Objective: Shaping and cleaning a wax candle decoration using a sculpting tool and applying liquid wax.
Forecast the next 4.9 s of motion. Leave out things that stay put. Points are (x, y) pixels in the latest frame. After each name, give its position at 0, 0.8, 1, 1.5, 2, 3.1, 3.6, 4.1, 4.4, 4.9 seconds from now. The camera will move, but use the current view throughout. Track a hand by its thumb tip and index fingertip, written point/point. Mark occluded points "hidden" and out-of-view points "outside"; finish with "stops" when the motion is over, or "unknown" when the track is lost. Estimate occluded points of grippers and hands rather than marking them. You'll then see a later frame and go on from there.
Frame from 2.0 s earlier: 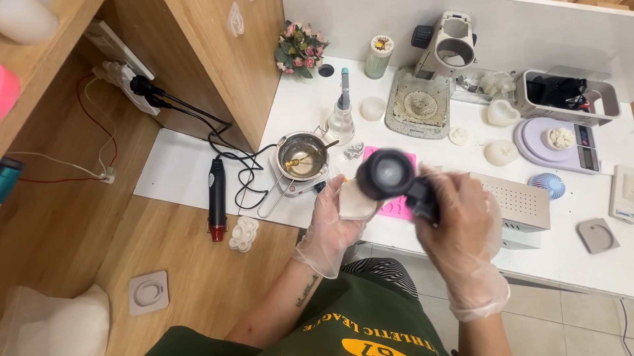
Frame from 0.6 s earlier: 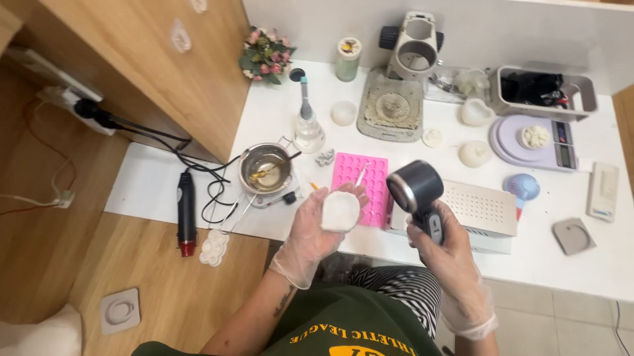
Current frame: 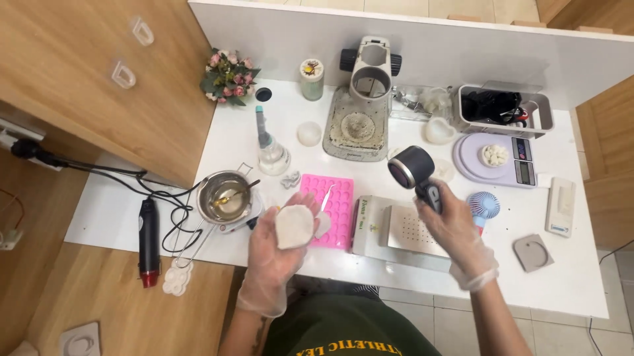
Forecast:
black handheld fan: (417, 174) (402, 121) (393, 119) (386, 121) stops
white petal-shaped mold with wax: (294, 226) (320, 243) (324, 239) (338, 222) (346, 215) (332, 182) (255, 180) (194, 203) (191, 206) (186, 204)
wooden-handled sculpting needle: hidden (414, 192) (414, 192) (414, 192) (414, 192) hidden (306, 224) (212, 260) (202, 263) (191, 261)
left hand: (275, 206)/(301, 195) (294, 231)/(309, 211) (298, 230)/(311, 210) (314, 212)/(324, 194) (323, 203)/(334, 187) (297, 171)/(321, 150) (227, 167)/(250, 144) (163, 192)/(192, 168) (161, 196)/(189, 173) (156, 196)/(182, 172)
right hand: (417, 202)/(421, 186) (414, 136)/(409, 125) (407, 134)/(400, 122) (400, 134)/(395, 123) (398, 135)/(394, 121) (404, 154)/(407, 148) (307, 217)/(307, 212) (221, 246)/(224, 247) (213, 250)/(216, 251) (205, 249)/(207, 251)

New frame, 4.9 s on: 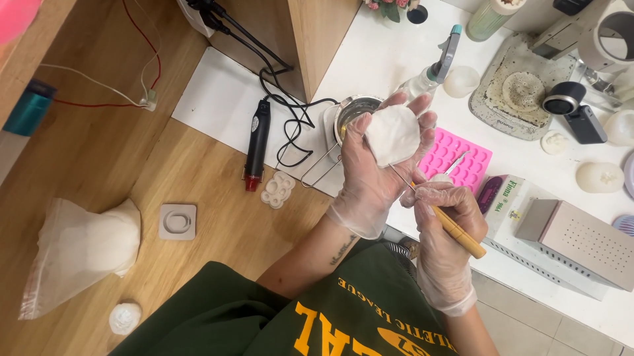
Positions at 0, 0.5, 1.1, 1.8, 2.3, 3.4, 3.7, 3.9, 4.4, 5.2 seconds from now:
wooden-handled sculpting needle: (439, 213) (437, 207) (436, 205) (439, 205) (443, 204) (458, 200) (465, 196) (466, 194) (472, 192) (486, 197)
left hand: (365, 115)/(402, 95) (365, 108)/(401, 94) (363, 107)/(400, 90) (362, 106)/(400, 90) (361, 106)/(399, 89) (362, 106)/(400, 91) (365, 104)/(406, 91) (367, 104)/(408, 92) (375, 103)/(417, 94) (380, 104)/(423, 98)
right hand: (417, 197)/(423, 201) (416, 195)/(422, 197) (418, 193)/(420, 198) (422, 190)/(426, 198) (428, 189)/(437, 194) (444, 181)/(452, 193) (450, 180)/(459, 188) (454, 179)/(460, 188) (458, 177)/(466, 184) (473, 177)/(480, 187)

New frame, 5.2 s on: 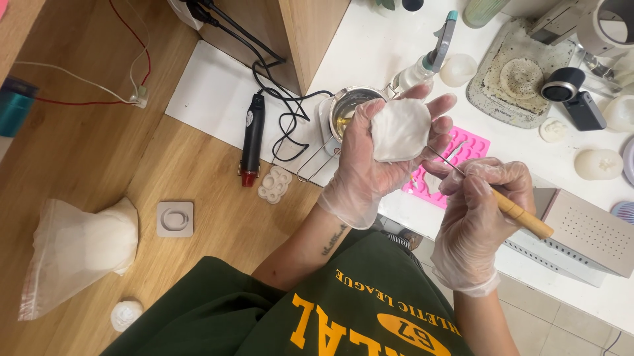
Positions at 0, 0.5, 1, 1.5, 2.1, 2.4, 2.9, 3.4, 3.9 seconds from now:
white petal-shaped mold with wax: (400, 130) (404, 133) (406, 137) (404, 139) (402, 141) (401, 142) (400, 142) (402, 144) (403, 148)
wooden-handled sculpting needle: (489, 193) (495, 192) (504, 187) (511, 178) (512, 171) (511, 171) (508, 169) (509, 165) (510, 163)
left hand: (379, 99)/(422, 92) (387, 101)/(433, 93) (391, 103)/(441, 100) (393, 105)/(446, 107) (392, 105)/(444, 110) (388, 108)/(440, 110) (389, 108)/(440, 110) (392, 109)/(442, 111) (397, 112)/(448, 115)
right hand: (475, 172)/(482, 182) (481, 170)/(490, 177) (491, 167)/(497, 177) (503, 155)/(506, 170) (510, 154)/(510, 172) (512, 152)/(509, 168) (510, 152)/(506, 166) (511, 149)/(507, 164) (508, 147)/(505, 160)

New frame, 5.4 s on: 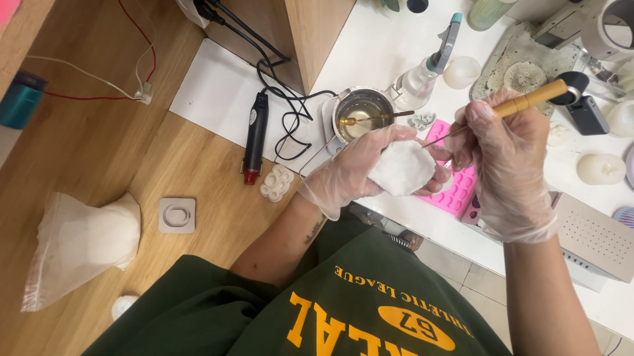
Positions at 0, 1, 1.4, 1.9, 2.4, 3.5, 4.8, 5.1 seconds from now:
wooden-handled sculpting needle: (494, 115) (474, 100) (468, 99) (475, 97) (482, 105) (488, 111) (494, 126) (492, 132)
left hand: (412, 130)/(442, 155) (411, 133)/(439, 160) (415, 136)/(444, 164) (416, 137)/(448, 166) (414, 136)/(442, 161) (410, 126)/(441, 144) (399, 119)/(442, 125) (395, 120)/(436, 121)
right hand: (478, 104)/(477, 117) (457, 91)/(458, 101) (452, 91)/(449, 105) (458, 89)/(456, 106) (459, 101)/(462, 120) (463, 107)/(465, 124) (474, 121)/(477, 127) (477, 125)/(478, 133)

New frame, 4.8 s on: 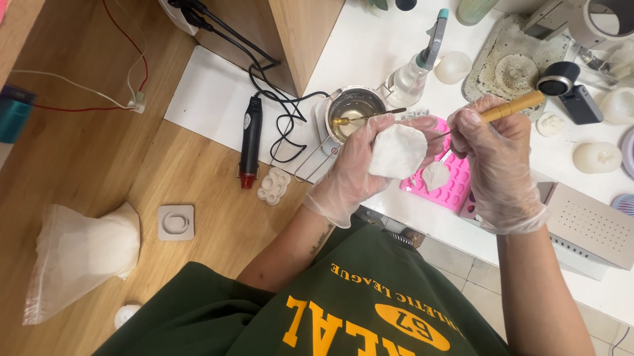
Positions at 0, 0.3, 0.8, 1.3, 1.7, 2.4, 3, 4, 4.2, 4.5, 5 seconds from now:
white petal-shaped mold with wax: (397, 151) (396, 152) (394, 150) (390, 147) (388, 144) (378, 133) (375, 130) (377, 124) stops
wooden-handled sculpting needle: (485, 118) (484, 124) (475, 132) (469, 142) (464, 150) (446, 167) (435, 175) (421, 184) (413, 185) (411, 184) (407, 188)
left hand: (392, 115)/(434, 119) (388, 116)/(428, 116) (379, 119)/(421, 111) (373, 116)/(412, 106) (367, 114)/(406, 102) (348, 107)/(387, 89) (343, 109)/(384, 89) stops
right hand: (465, 113)/(468, 119) (468, 117)/(470, 126) (464, 122)/(462, 132) (460, 131)/(459, 140) (453, 139)/(454, 149) (441, 158)/(435, 159) (427, 167)/(424, 166) (405, 177)/(402, 172) (396, 181)/(393, 173) (392, 180)/(391, 173) (386, 182)/(384, 176)

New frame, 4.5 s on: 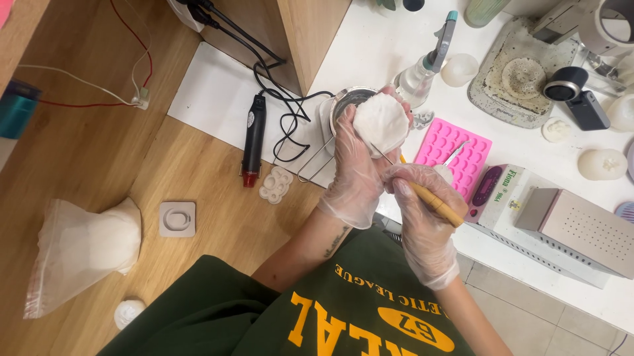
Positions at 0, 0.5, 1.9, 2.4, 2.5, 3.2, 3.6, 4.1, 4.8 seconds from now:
white petal-shaped mold with wax: (380, 124) (380, 123) (384, 119) (381, 118) (380, 117) (370, 113) stops
wooden-handled sculpting needle: (416, 185) (413, 189) (401, 174) (390, 179) (391, 179) (366, 175) (363, 175) stops
left hand: (348, 105)/(387, 89) (348, 105)/(388, 89) (350, 103)/(386, 86) (345, 101)/(380, 82) (344, 99)/(380, 80) (337, 97)/(364, 71) stops
right hand: (398, 181)/(396, 174) (392, 182)/(390, 177) (383, 166)/(384, 157) (369, 164)/(376, 154) (370, 164)/(375, 154) (353, 162)/(356, 147) (350, 167)/(353, 145) stops

